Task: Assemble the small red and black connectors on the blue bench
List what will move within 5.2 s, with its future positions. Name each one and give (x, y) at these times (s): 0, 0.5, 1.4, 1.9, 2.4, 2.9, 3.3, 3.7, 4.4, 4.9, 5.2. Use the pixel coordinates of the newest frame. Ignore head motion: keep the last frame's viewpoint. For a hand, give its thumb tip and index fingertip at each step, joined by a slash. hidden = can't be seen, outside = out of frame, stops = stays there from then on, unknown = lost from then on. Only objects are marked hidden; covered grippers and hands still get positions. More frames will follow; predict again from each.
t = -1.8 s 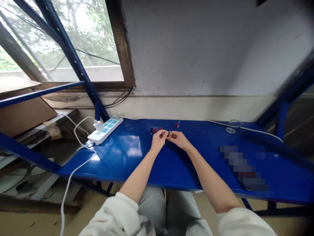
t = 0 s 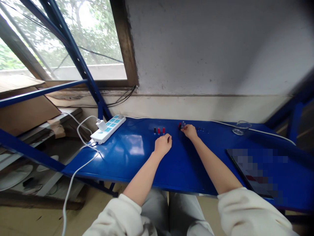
red connector sleeve: (164, 130) (167, 131) (174, 133) (171, 132) (168, 131) (179, 132) (179, 129) stops
red connector sleeve: (159, 130) (159, 130) (159, 130) (159, 130) (159, 130) (159, 130) (159, 130) (159, 130) (165, 131) (168, 131) (171, 131)
clear connector cover: (164, 134) hidden hidden (175, 133) (182, 134) (185, 133) (184, 131) (184, 132) (185, 132) hidden hidden
left hand: (171, 138)/(172, 138) (167, 136)/(162, 124) (172, 132)/(173, 132) (167, 129)/(168, 131) (170, 132)/(169, 131) (181, 134)/(180, 134) (180, 131)/(179, 131) (180, 131)/(178, 131) (162, 140)/(158, 128) (161, 136)/(160, 127) (167, 132)/(170, 130)
right hand: (182, 130)/(183, 130) (179, 135)/(180, 137) (178, 129)/(178, 138) (175, 133)/(175, 133) (183, 136)/(182, 135) (184, 133)/(185, 134) (184, 132)/(184, 134) (184, 132)/(184, 132) (184, 134)/(186, 137) (181, 133)/(180, 137) (182, 132)/(180, 135)

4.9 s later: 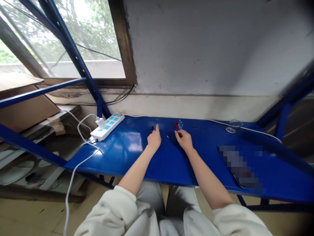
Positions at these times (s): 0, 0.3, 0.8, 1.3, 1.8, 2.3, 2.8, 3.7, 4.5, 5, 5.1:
red connector sleeve: (165, 129) (167, 129) (170, 133) (169, 131) (168, 132) (162, 131) (165, 133) (176, 129) stops
clear connector cover: hidden hidden hidden (173, 132) (171, 133) (169, 132) (182, 131) (181, 131) (181, 129) (181, 129) hidden
clear connector cover: (152, 131) (152, 131) (152, 131) (152, 131) (152, 131) (152, 131) (152, 131) (152, 131) (155, 130) (156, 129) (162, 128)
left hand: (158, 134)/(157, 125) (164, 130)/(166, 128) (168, 133)/(168, 132) (166, 131)/(165, 130) (165, 131)/(165, 130) (164, 129)/(163, 131) (169, 134)/(168, 133) (177, 132)/(175, 133) (156, 127)/(151, 120) (154, 129)/(155, 127) (157, 129)/(157, 127)
right hand: (176, 131)/(176, 135) (178, 130)/(176, 133) (176, 130)/(175, 137) (174, 131)/(174, 133) (171, 134)/(168, 132) (172, 135)/(171, 134) (182, 133)/(182, 133) (181, 133)/(181, 133) (176, 135)/(179, 139) (169, 136)/(171, 141) (170, 133)/(170, 136)

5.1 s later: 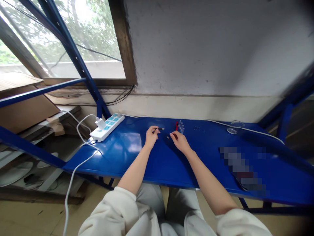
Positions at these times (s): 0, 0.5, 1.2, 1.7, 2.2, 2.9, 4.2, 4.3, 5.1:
black connector sleeve: (157, 129) (169, 133) (168, 134) (165, 134) (166, 132) (173, 131) hidden hidden (163, 128)
clear connector cover: (162, 128) (172, 133) (171, 134) (169, 134) (171, 133) (184, 135) (182, 135) (182, 135) (170, 130)
left hand: (158, 129)/(158, 128) (168, 133)/(168, 132) (165, 131)/(165, 137) (163, 129)/(163, 138) (167, 132)/(168, 131) (177, 133)/(175, 132) (176, 135)/(175, 130) (175, 135)/(177, 129) (162, 128)/(161, 127)
right hand: (171, 134)/(171, 137) (173, 132)/(173, 136) (172, 132)/(171, 138) (171, 134)/(170, 136) (172, 134)/(170, 132) (184, 137)/(184, 136) (181, 136)/(183, 137) (182, 136)/(183, 137) (171, 131)/(173, 131)

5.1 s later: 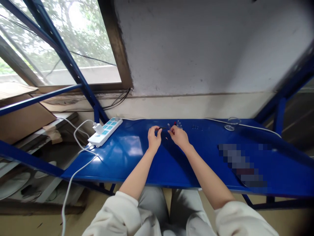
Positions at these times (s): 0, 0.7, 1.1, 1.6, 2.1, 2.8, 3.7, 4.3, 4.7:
black connector sleeve: (161, 129) (161, 129) (166, 132) (163, 133) (164, 134) (147, 132) stops
clear connector cover: (169, 131) (167, 135) (167, 135) (166, 135) (168, 133) hidden hidden (149, 133) (149, 133)
left hand: (160, 129)/(159, 128) (160, 131)/(160, 128) (165, 133)/(167, 129) (164, 132)/(164, 132) (167, 135)/(168, 135) (149, 132)/(148, 135) (150, 133)/(148, 133) (170, 135)/(163, 123) (176, 137)/(176, 126)
right hand: (170, 131)/(171, 132) (168, 137)/(169, 138) (168, 136)/(170, 137) (168, 137)/(169, 137) (168, 136)/(168, 136) (169, 135)/(167, 134) (182, 133)/(183, 135) (181, 135)/(183, 135) (181, 136)/(183, 135)

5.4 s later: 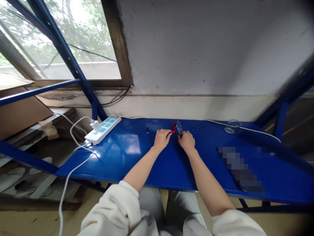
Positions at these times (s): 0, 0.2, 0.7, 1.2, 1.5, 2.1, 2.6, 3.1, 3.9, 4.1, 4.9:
red connector sleeve: (172, 132) (172, 132) (172, 132) (171, 131) (171, 131) (173, 132) (172, 133) (171, 135) (166, 128) (158, 123) (151, 129)
clear connector cover: (180, 133) (180, 133) (178, 133) hidden hidden hidden hidden hidden hidden hidden (151, 132)
left hand: (171, 133)/(173, 132) (170, 133)/(172, 132) (170, 133)/(171, 131) (168, 132)/(169, 130) (168, 132)/(170, 129) (172, 135)/(176, 128) (171, 133)/(173, 131) (171, 134)/(171, 134) (166, 126)/(167, 125) (157, 121)/(159, 121) (150, 127)/(152, 128)
right hand: (180, 136)/(182, 135) (180, 135)/(182, 134) (177, 136)/(177, 136) (173, 138)/(174, 138) (173, 138)/(174, 138) (174, 135)/(175, 137) (174, 134)/(174, 134) (176, 135)/(174, 135) (171, 134)/(172, 134) stops

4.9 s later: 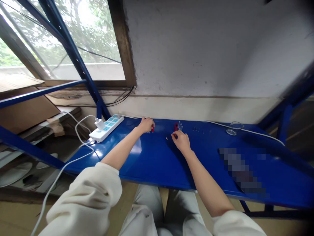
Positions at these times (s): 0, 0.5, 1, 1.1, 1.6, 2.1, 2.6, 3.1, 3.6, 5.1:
red connector sleeve: (176, 128) (176, 128) (176, 128) (176, 128) (176, 128) (174, 129) (167, 133) (166, 132) (166, 131) (173, 130)
left hand: (151, 127)/(153, 128) (151, 128)/(154, 128) (156, 127)/(158, 123) (160, 124)/(162, 121) (171, 134)/(176, 124) (173, 130)/(174, 130) (167, 135)/(166, 134) (165, 132)/(164, 132) (164, 132)/(163, 132) (172, 131)/(172, 130)
right hand: (172, 134)/(173, 136) (173, 134)/(173, 136) (174, 134)/(174, 135) (175, 135)/(175, 135) (177, 137)/(179, 133) (176, 137)/(179, 132) (176, 136)/(179, 131) (172, 136)/(172, 136) (179, 129)/(178, 129) (177, 129)/(175, 129)

